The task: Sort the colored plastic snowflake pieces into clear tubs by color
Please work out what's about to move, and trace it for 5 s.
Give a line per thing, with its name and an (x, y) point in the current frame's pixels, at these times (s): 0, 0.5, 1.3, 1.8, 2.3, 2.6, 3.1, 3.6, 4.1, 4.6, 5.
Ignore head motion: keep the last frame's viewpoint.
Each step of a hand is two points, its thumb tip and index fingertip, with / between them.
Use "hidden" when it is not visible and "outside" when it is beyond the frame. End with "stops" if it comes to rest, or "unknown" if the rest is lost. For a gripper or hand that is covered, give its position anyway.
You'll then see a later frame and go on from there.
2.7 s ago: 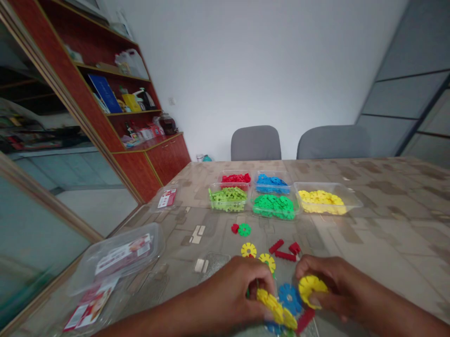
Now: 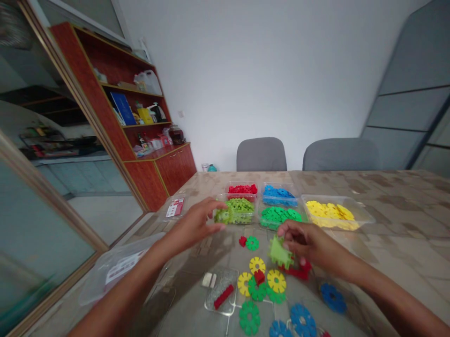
bunch of lime snowflake pieces: (280, 252) (264, 201) hidden hidden hidden hidden hidden hidden hidden hidden hidden
long red block: outside outside outside outside outside outside outside outside (305, 310) (308, 301) (304, 298)
left hand: (223, 225)/(227, 210) (226, 200)/(225, 198) (219, 202)/(223, 200) (220, 203)/(227, 203) (213, 201)/(223, 199) (213, 204)/(223, 200) (219, 208)/(230, 202) (229, 308)/(241, 269) (235, 298)/(246, 289) (246, 303)/(264, 289) (245, 286)/(260, 272)
right hand: (283, 246)/(281, 241) (270, 201)/(268, 198) (247, 206)/(248, 200) (244, 203)/(246, 197) (247, 210)/(248, 204) (246, 211)/(247, 205) (260, 211)/(255, 215) (352, 333)/(320, 302) (307, 308)/(313, 316) (302, 292)/(306, 307) (312, 312)/(298, 301)

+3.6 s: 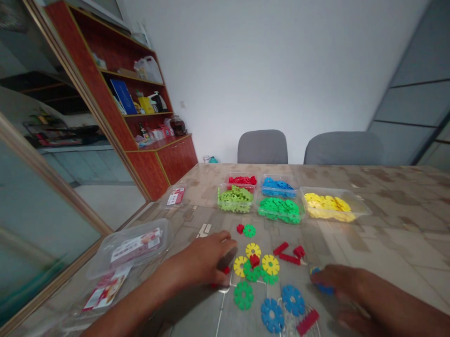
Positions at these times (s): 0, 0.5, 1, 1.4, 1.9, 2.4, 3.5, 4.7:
long red block: (307, 322) (296, 292) (299, 283) (296, 281) (296, 251) (284, 253) (288, 270) (272, 233)
long red block: (281, 248) (281, 248) (281, 248) (281, 248) (281, 248) (278, 250) (286, 269) (271, 234)
long red block: (290, 258) (290, 258) (290, 258) (290, 258) (290, 258) (288, 267) (288, 274) (271, 235)
small red block: (254, 261) (254, 261) (254, 261) (254, 261) (252, 275) (251, 282) stops
left hand: (225, 286)/(237, 253) (231, 278)/(241, 271) (240, 283)/(258, 271) (240, 268)/(255, 257) (250, 283)/(258, 279) (245, 271)/(258, 268) (255, 278)/(260, 269) (266, 234)/(272, 233)
right hand: (339, 312)/(311, 284) (298, 289)/(303, 297) (294, 275)/(297, 288) (302, 293)/(289, 284) (298, 259)/(294, 263) (290, 262)/(278, 255) (298, 272)/(290, 263) (312, 244)/(304, 245)

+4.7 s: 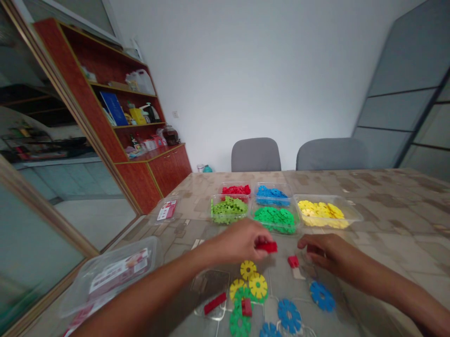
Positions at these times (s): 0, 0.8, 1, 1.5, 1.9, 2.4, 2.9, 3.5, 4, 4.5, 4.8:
small red block: (293, 261) (293, 261) (293, 261) (275, 280) (273, 268) (271, 255) (245, 183) hidden hidden hidden hidden
small red block: (235, 242) (235, 242) (235, 242) (233, 245) (229, 257) (238, 246) hidden hidden hidden hidden hidden
small red block: (247, 307) (247, 307) (247, 307) (247, 307) (249, 310) (272, 259) (246, 188) hidden hidden hidden hidden
blue snowflake piece: (322, 296) (322, 296) (322, 296) (322, 296) (322, 296) (322, 296) (322, 296) (322, 296) (322, 296) (322, 296) (312, 289)
left hand: (262, 248)/(268, 246) (232, 192)/(234, 190) (229, 234)/(237, 229) (233, 254)/(240, 248) (231, 268)/(235, 262) (237, 253)/(245, 244) (237, 179)/(235, 174) (218, 317)/(220, 299) (225, 219)/(225, 219) (243, 206)/(242, 201) (243, 277)/(255, 258)
right hand: (309, 255)/(301, 256) (315, 269)/(299, 250) (300, 275)/(287, 257) (274, 283)/(273, 296) (250, 318)/(244, 321) (274, 264)/(272, 265) (242, 179)/(243, 174) (310, 228)/(303, 224) (280, 226)/(280, 225) (328, 293)/(311, 274) (324, 305)/(302, 284)

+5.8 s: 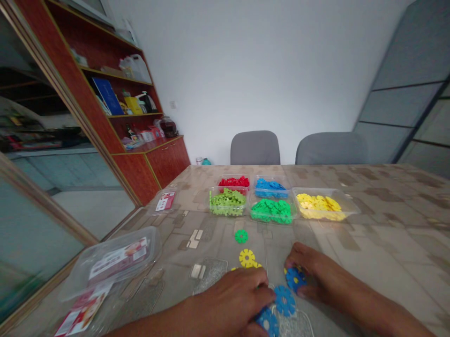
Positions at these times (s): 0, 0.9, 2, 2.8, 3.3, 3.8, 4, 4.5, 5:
blue snowflake piece: (295, 279) (282, 299) hidden hidden hidden hidden hidden hidden hidden
yellow snowflake piece: (286, 271) (286, 271) (286, 271) (290, 271) (277, 272) (264, 282) (258, 259) (247, 261) (253, 258)
yellow snowflake piece: (256, 266) (256, 266) (256, 266) (256, 266) (256, 266) (264, 283) (259, 260) (248, 262) (253, 258)
yellow snowflake piece: (233, 276) (233, 276) (233, 276) (233, 276) (233, 276) (233, 274) (230, 271) (224, 257) (251, 258)
green snowflake piece: (241, 236) (241, 236) (241, 236) (235, 241) stops
left hand: outside/(273, 314) (263, 329)/(267, 314) (232, 245)/(239, 242) (236, 250)/(237, 240) (229, 247)/(236, 239) (232, 296)/(238, 274) (233, 291)/(235, 271) (224, 258)/(227, 258) (249, 256)/(246, 255)
right hand: (308, 289)/(292, 278) (288, 316)/(280, 295) (280, 179)/(280, 180) (303, 282)/(291, 269) (282, 279)/(275, 270) (274, 290)/(270, 277) (259, 262)/(261, 260) (259, 266)/(255, 256) (256, 261)/(256, 257)

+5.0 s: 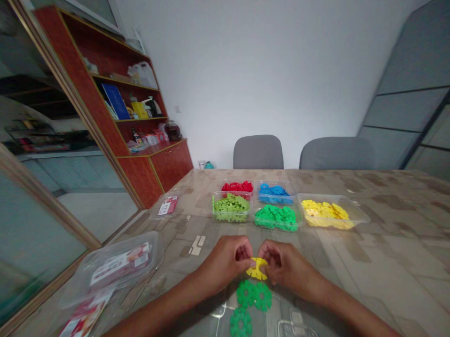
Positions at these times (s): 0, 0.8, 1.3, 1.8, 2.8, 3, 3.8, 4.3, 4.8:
green snowflake piece: (237, 250) (239, 252) (236, 254) (247, 290) (237, 251) (241, 244) hidden hidden hidden
green snowflake piece: (262, 297) (262, 297) (262, 295) (276, 277) (243, 330) (248, 334) hidden hidden hidden
green snowflake piece: (247, 293) (247, 293) (247, 293) (246, 295) (237, 251) (241, 244) hidden hidden hidden
green snowflake piece: (241, 324) (241, 324) (241, 324) (241, 324) (243, 333) (248, 334) hidden hidden hidden
left hand: (253, 265)/(251, 264) (232, 263)/(240, 253) (236, 265)/(240, 253) (241, 309)/(256, 289) (236, 254)/(233, 250) (241, 247)/(237, 243) (259, 215)/(265, 210) (227, 267)/(234, 271) (212, 229)/(213, 225)
right hand: (260, 271)/(261, 266) (323, 208)/(319, 209) (275, 309)/(263, 289) (286, 283)/(278, 272) outside/(234, 329) outside/(245, 333) (301, 209)/(297, 208) (275, 241)/(276, 241) (287, 247)/(281, 245)

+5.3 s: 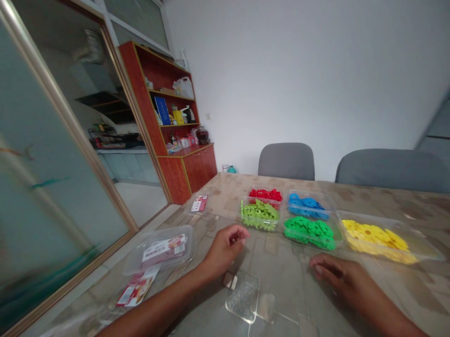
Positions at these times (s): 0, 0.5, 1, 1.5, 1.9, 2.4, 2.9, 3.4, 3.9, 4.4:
clear plastic lid: (160, 248) (160, 248) (160, 248) (160, 248) (160, 248) (160, 248) (160, 248) (165, 247) (180, 230) (207, 223)
left hand: (247, 242)/(248, 240) (184, 206)/(182, 208) (233, 213)/(240, 206) (260, 216)/(262, 204) (269, 218)/(267, 212) (263, 222)/(268, 206) (181, 223)/(184, 214) (154, 233)/(153, 235) (157, 212)/(157, 209) (185, 206)/(185, 206)
right hand: (315, 267)/(311, 274) (310, 282)/(310, 291) (309, 281)/(308, 289) (308, 281)/(309, 293) (310, 281)/(308, 291) (311, 281)/(308, 290) (312, 285)/(307, 288) stops

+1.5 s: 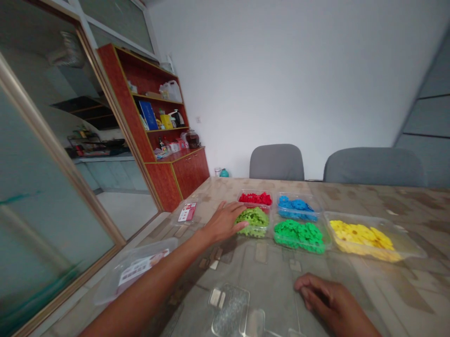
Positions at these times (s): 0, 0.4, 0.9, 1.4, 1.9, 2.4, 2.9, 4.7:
clear plastic lid: (136, 268) (136, 268) (136, 268) (136, 268) (144, 267) (157, 249) (188, 238) (388, 333)
clear tub of yellow pieces: (369, 237) (369, 237) (369, 237) (369, 237) (369, 237) (369, 237) (369, 237) (366, 328)
left hand: (249, 223)/(251, 210) (258, 225)/(256, 218) (252, 229)/(257, 212) (164, 237)/(169, 226) (133, 251)/(134, 252) (132, 229)/(135, 225) (166, 220)/(167, 219) (313, 264)/(309, 260)
right hand: (299, 291)/(301, 304) (301, 291)/(300, 301) (302, 291)/(299, 300) (303, 294)/(298, 298) (302, 293)/(297, 295) (302, 292)/(297, 295) (301, 292)/(297, 296) (408, 333)/(379, 319)

